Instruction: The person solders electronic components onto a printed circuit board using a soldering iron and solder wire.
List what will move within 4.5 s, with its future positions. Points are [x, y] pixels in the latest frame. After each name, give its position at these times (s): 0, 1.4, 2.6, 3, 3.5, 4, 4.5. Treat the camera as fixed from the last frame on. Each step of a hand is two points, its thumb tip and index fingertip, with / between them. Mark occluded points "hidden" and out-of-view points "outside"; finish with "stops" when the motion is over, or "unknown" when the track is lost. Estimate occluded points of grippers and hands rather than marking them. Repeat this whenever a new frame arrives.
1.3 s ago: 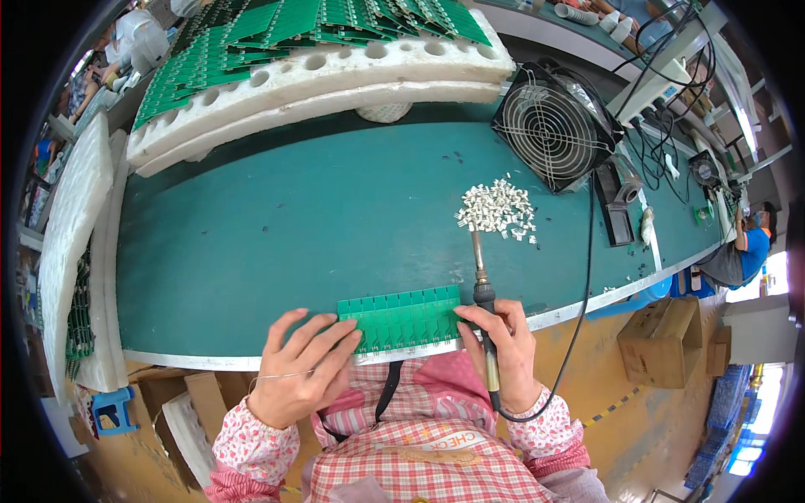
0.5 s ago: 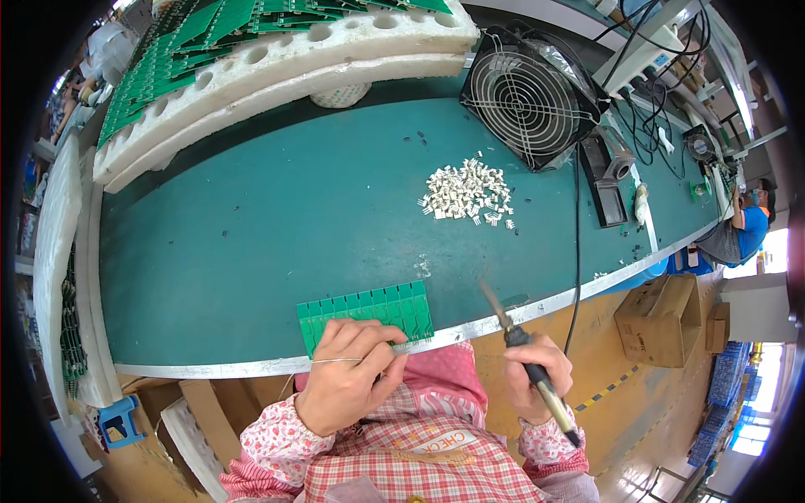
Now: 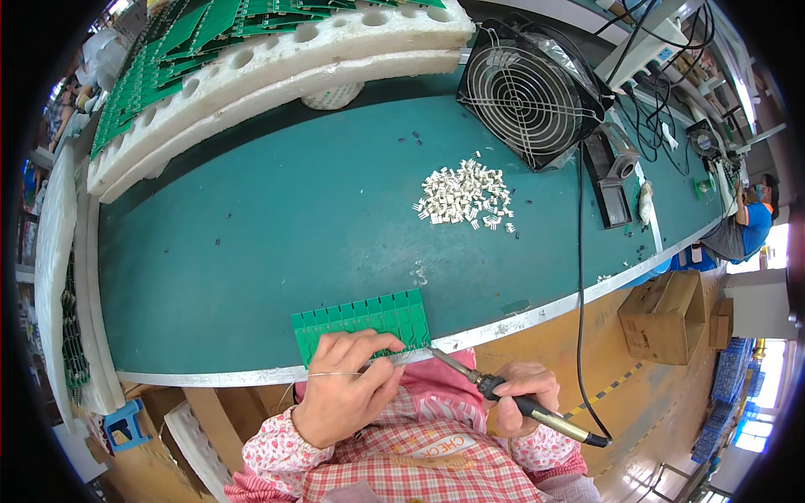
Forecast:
soldering iron: [503, 392] [499, 390] [500, 387] [505, 386] [501, 392] [486, 394] [482, 392]
solder wire: [336, 373] [341, 370] [351, 368] [351, 369] [333, 369] [336, 374] [338, 373]
left hand: [394, 370]/[383, 378] [399, 366]/[395, 366] [412, 362]/[402, 365] [410, 361]/[403, 364] [388, 372]/[383, 373] stops
right hand: [495, 397]/[503, 385] [486, 395]/[496, 383] [496, 391]/[503, 379] [496, 393]/[507, 380] [494, 397]/[505, 382] [476, 396]/[485, 386] [471, 397]/[480, 386]

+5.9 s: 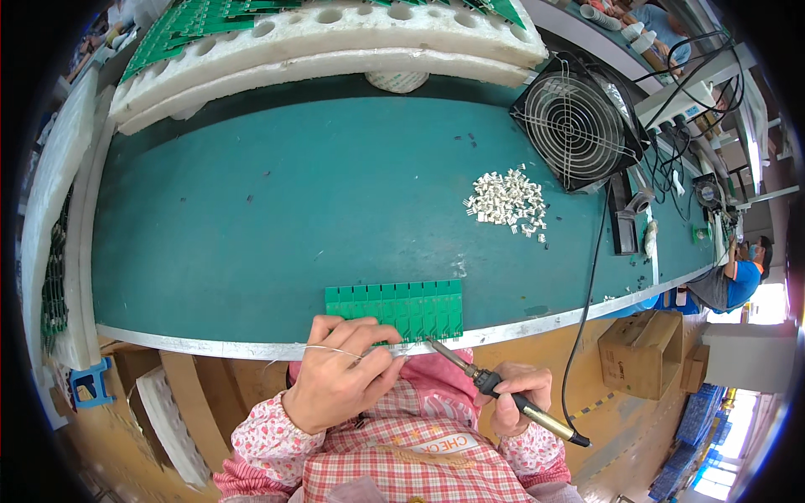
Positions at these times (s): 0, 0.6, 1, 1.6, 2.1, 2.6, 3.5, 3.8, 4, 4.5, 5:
soldering iron: [498, 389] [493, 389] [493, 390] [481, 393] [491, 390] [472, 392] [485, 393] [450, 374] [447, 369] [465, 396] [461, 395]
solder wire: [335, 350] [338, 348] [327, 343] [330, 342] [324, 339] [321, 337] [318, 336] [327, 387] [303, 372] [297, 346] [299, 347]
left hand: [394, 358]/[376, 371] [394, 356]/[380, 368] [385, 359]/[369, 370] [388, 356]/[372, 368] [381, 358]/[365, 369] [377, 361]/[359, 371] [378, 362]/[361, 370] [391, 410]/[372, 412] [372, 397]/[353, 393] [362, 360]/[340, 370] [363, 360]/[342, 370]
right hand: [498, 397]/[507, 380] [486, 395]/[498, 383] [490, 399]/[503, 384] [472, 399]/[485, 386] [486, 398]/[497, 385] [464, 397]/[475, 385] [475, 402]/[484, 388] [422, 403]/[417, 391] [422, 397]/[418, 387] [462, 402]/[470, 389] [455, 399]/[463, 390]

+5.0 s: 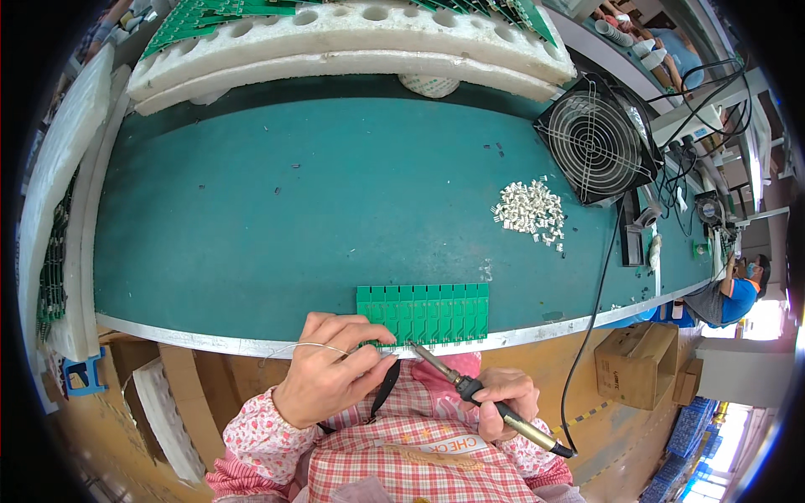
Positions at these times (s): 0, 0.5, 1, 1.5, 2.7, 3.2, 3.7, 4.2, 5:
soldering iron: [482, 395] [485, 395] [468, 395] [473, 397] [456, 399] [453, 398] [441, 397] [441, 398] [499, 296]
solder wire: [321, 346] [313, 342] [316, 341] [308, 341] [310, 349] [302, 341] [299, 340] [297, 337] [320, 299]
left hand: [385, 360]/[366, 370] [378, 358]/[354, 372] [378, 359]/[355, 372] [369, 364]/[350, 372] [368, 364]/[352, 373] [362, 362]/[345, 372] [361, 359]/[341, 367] [360, 358]/[342, 365] [339, 319]/[341, 309]
right hand: [476, 400]/[485, 391] [481, 401]/[489, 389] [463, 401]/[473, 391] [466, 403]/[476, 393] [448, 405]/[457, 396] [447, 406]/[455, 396] [439, 404]/[444, 392] [434, 404]/[443, 394] [489, 315]/[487, 292]

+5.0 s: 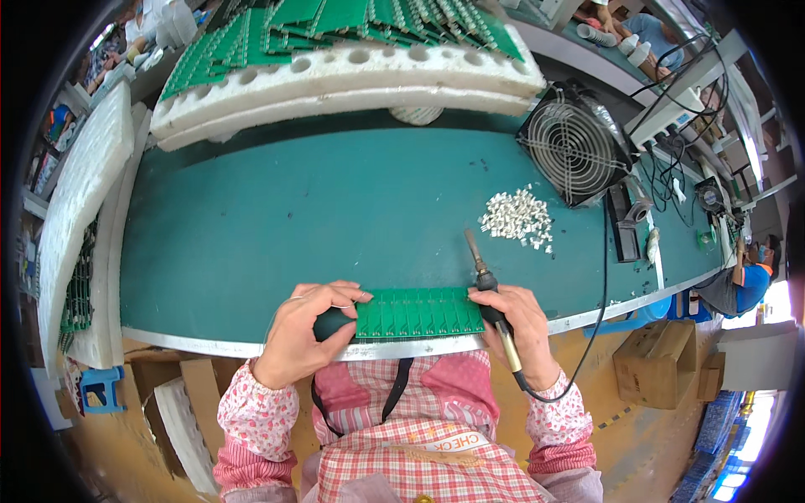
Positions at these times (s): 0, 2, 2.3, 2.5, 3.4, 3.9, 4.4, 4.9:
green circuit board panel: [418, 313] [467, 245] [415, 265] stops
soldering iron: [492, 299] [520, 293] [429, 323] [450, 320] [468, 231] [453, 247] [492, 237] [476, 245]
solder wire: [330, 308] hidden hidden [360, 350] [339, 214] [319, 228] [306, 204] [313, 211]
left hand: [347, 326]/[348, 315] [259, 337]/[273, 370] unknown
right hand: [486, 318]/[478, 295] [499, 305]/[497, 289] [432, 346]/[415, 324] [425, 351]/[421, 326] [426, 269]/[430, 244] [443, 274]/[424, 252] [488, 231]/[494, 225] [471, 239]/[478, 238]

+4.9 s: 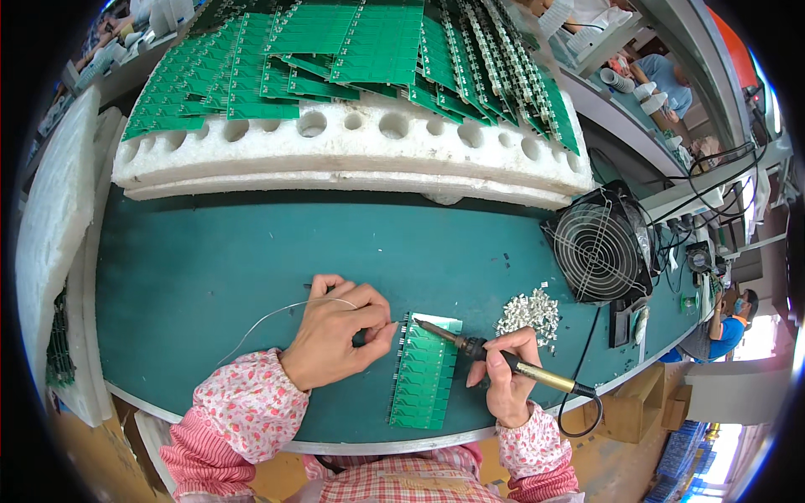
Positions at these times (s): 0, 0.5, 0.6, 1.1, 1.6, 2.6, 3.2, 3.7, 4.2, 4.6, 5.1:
soldering iron: [491, 355] [488, 358] [487, 360] [487, 358] [485, 361] [484, 372] [487, 373] [481, 372] [481, 373] [490, 388] [481, 385]
solder wire: [317, 299] [316, 303] [316, 303] [322, 302] [322, 306] [323, 316] [324, 313] [323, 317] [319, 314] [319, 322] [325, 326]
left hand: [386, 331]/[366, 341] [387, 329]/[371, 337] [387, 328]/[373, 336] [390, 326]/[377, 333] [393, 326]/[380, 333] [390, 340]/[379, 342] [392, 338]/[381, 338] [394, 339]/[385, 339] [388, 339]/[380, 336] [385, 351]/[378, 350] [390, 351]/[385, 349]
right hand: [487, 350]/[492, 345] [482, 354]/[489, 349] [481, 355]/[489, 350] [479, 354]/[487, 347] [476, 358]/[484, 350] [478, 369]/[485, 362] [482, 369]/[488, 362] [473, 372]/[482, 363] [473, 372]/[482, 364] [488, 385]/[494, 377] [475, 382]/[482, 375]

